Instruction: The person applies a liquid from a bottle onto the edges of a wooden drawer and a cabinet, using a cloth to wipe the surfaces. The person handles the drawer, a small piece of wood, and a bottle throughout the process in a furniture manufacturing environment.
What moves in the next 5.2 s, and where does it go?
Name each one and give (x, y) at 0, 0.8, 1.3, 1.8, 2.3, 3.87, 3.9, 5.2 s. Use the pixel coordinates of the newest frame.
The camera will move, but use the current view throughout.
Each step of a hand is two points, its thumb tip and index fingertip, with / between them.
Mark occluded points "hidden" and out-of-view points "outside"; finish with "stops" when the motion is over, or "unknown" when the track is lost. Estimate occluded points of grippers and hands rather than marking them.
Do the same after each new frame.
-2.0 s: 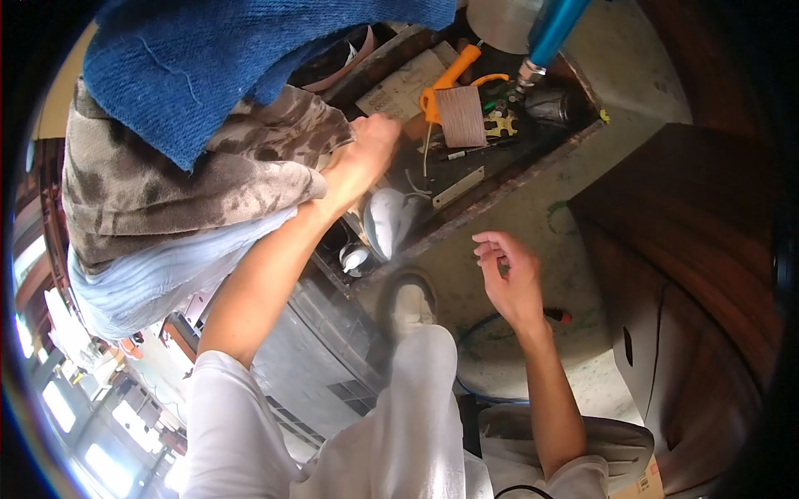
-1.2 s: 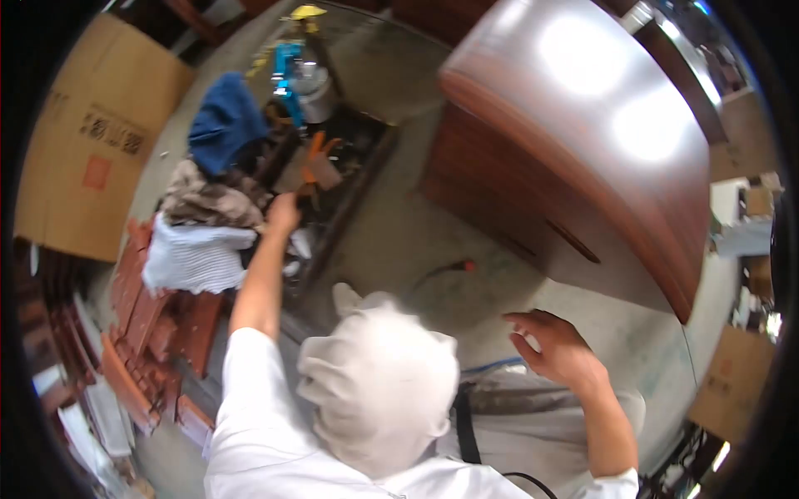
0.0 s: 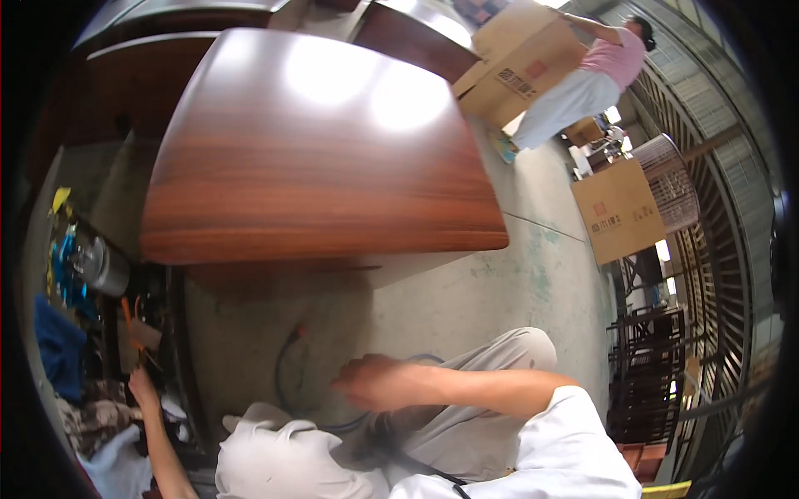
small metal blade: hidden hidden (448, 360) (465, 263) (470, 221) (473, 225) (472, 225) (465, 229)
left hand: (140, 371)/(139, 363) (121, 371)/(120, 369) (402, 374)/(409, 363) (463, 263)/(485, 229) (384, 188)/(375, 138) stops
right hand: (354, 401)/(336, 385) (330, 399)/(308, 386) (492, 353)/(483, 317) (525, 255)/(519, 246) (478, 218)/(471, 220) (478, 235)/(475, 226) stops

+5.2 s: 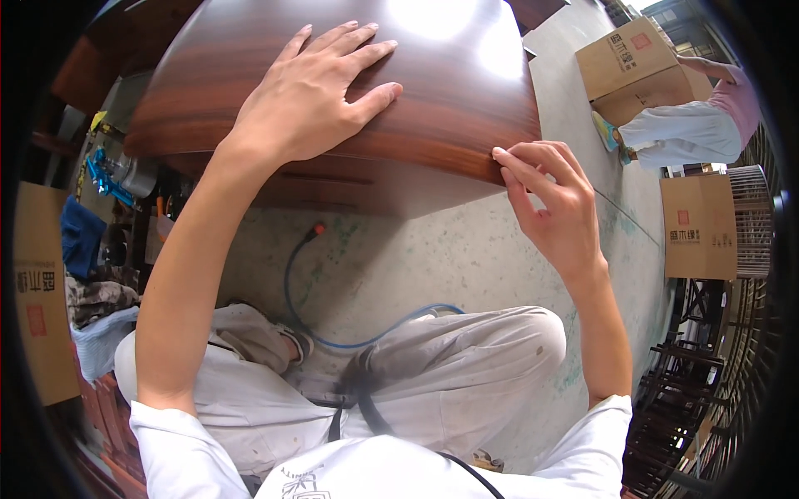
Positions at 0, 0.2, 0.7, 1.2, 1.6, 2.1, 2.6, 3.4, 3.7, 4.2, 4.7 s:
small metal blade: (496, 156) (513, 159) (520, 159) (512, 157) (512, 157) (500, 156) (502, 157) (536, 164) (519, 160) (517, 158) (511, 156)
left hand: (384, 87)/(383, 39) (415, 134)/(436, 93) (442, 153)/(473, 118) (436, 125)/(439, 78) (435, 124)/(436, 78) (434, 124)/(435, 79) (431, 155)/(456, 123) (491, 212)/(527, 197) (373, 108)/(407, 89) (379, 100)/(393, 70) (379, 100)/(392, 73)
right hand: (516, 171)/(508, 156) (526, 170)/(523, 160) (530, 159)/(531, 158) (521, 162)/(519, 153) (519, 173)/(516, 153) (512, 167)/(506, 152) (514, 167)/(506, 155) (544, 171)/(542, 161) (531, 165)/(528, 156) (529, 167)/(525, 160) (525, 163)/(519, 156)

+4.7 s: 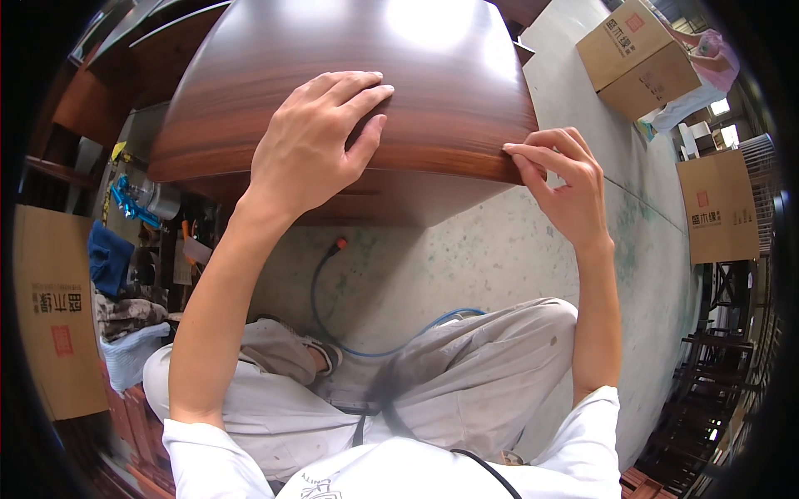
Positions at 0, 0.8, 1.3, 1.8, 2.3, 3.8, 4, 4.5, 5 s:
small metal blade: (507, 152) (508, 152) (511, 152) (496, 149) (501, 148) (417, 130) hidden hidden hidden
left hand: (374, 114)/(384, 88) (376, 114)/(385, 88) (375, 113)/(384, 85) (375, 112)/(382, 85) (375, 113)/(387, 84) (400, 145)/(409, 130) (197, 147)/(207, 134) (175, 271)/(175, 270) (203, 122)/(192, 91)
right hand: (522, 157)/(515, 151) (520, 159)/(515, 147) (526, 160)/(520, 155) (512, 156)/(506, 146) (526, 157)/(510, 147) (430, 143)/(425, 126) (265, 160)/(259, 100) (538, 126)/(541, 103) (520, 126)/(518, 88)

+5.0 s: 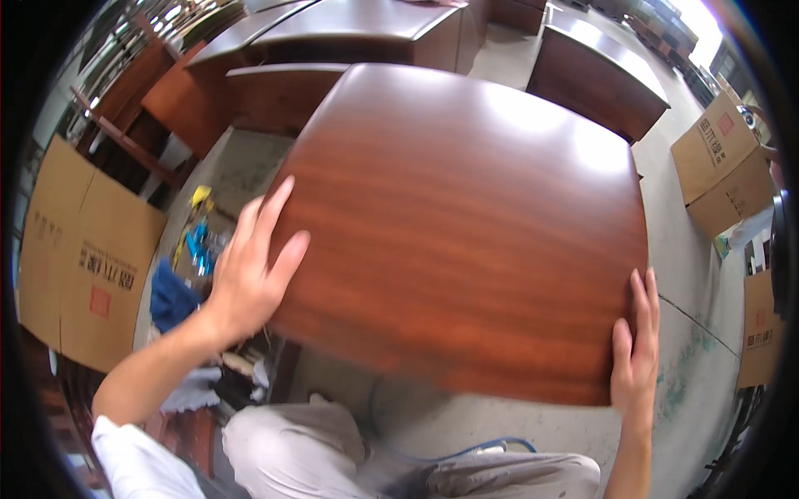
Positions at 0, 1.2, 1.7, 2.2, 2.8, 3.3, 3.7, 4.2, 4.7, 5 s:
dark red wooden cabinet: (462, 231) (462, 231) (462, 231) (462, 231) (462, 231) (462, 231) (457, 248) (474, 257) (535, 278) (641, 316)
right hand: (625, 326)/(637, 277) outside unknown

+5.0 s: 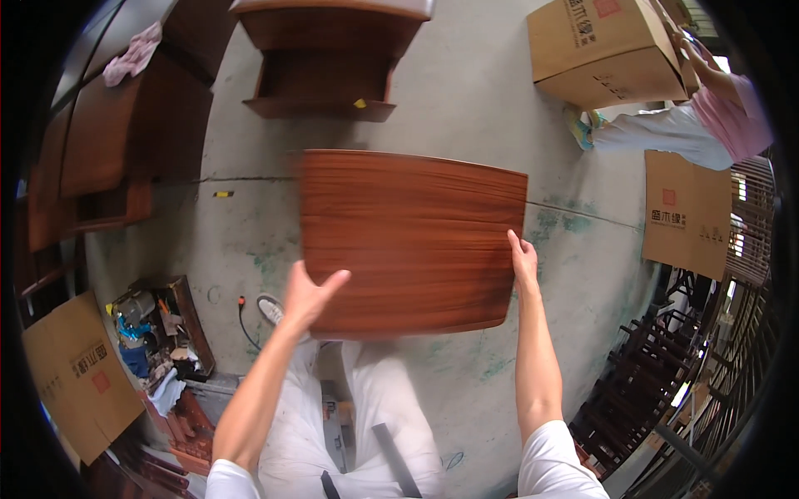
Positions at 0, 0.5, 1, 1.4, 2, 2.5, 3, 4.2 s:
dark red wooden cabinet: (409, 243) (534, 219) stops
wooden drawer: (321, 90) (321, 90) (321, 90) (321, 90) (319, 121) (319, 133) (319, 168) (197, 473)
small piece of yellow tape: (360, 104) (360, 104) (360, 104) (360, 104) (360, 104) (356, 141) (362, 205) hidden
left hand: (348, 275)/(321, 259) (519, 248)/(505, 227) (264, 131)/(266, 140) (223, 16)/(231, 25) (274, 117)/(279, 125) (278, 152)/(281, 155) (264, 203)/(264, 207) unknown
right hand: (510, 231)/(516, 239) (506, 267)/(526, 250) (445, 160)/(460, 159) (426, 20)/(440, 33) (393, 121)/(387, 131) (384, 155)/(381, 157) (390, 219)/(397, 217) outside/(345, 486)

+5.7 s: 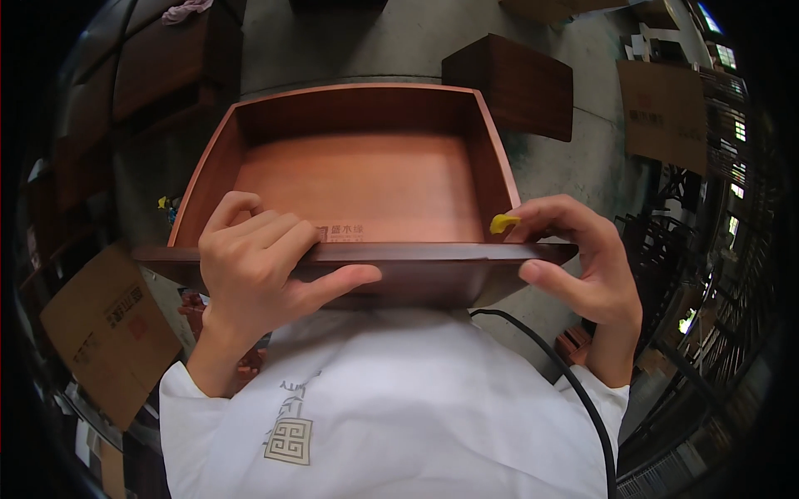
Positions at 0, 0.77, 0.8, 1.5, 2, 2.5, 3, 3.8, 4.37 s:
wooden drawer: (350, 193) (285, 212) (287, 217) (309, 243) (329, 238) (309, 201) (296, 172) (314, 178) (324, 160)
small piece of yellow tape: (502, 223) (442, 187) (442, 187) hidden hidden hidden hidden hidden hidden
left hand: (376, 273)/(289, 261) (416, 259)/(349, 238) (428, 256)/(362, 236) (402, 239)/(395, 251) (235, 281)/(228, 275) (262, 323)/(261, 326) (334, 327)/(344, 307) (327, 314)/(334, 311) (322, 368)/(333, 363)
right hand: (527, 260)/(522, 216) (455, 279)/(438, 198) (444, 276)/(428, 201) (393, 276)/(388, 248) (359, 274)/(360, 249) (342, 227)/(332, 206) (323, 199)/(312, 183) (340, 209)/(333, 193) (344, 187)/(340, 171)

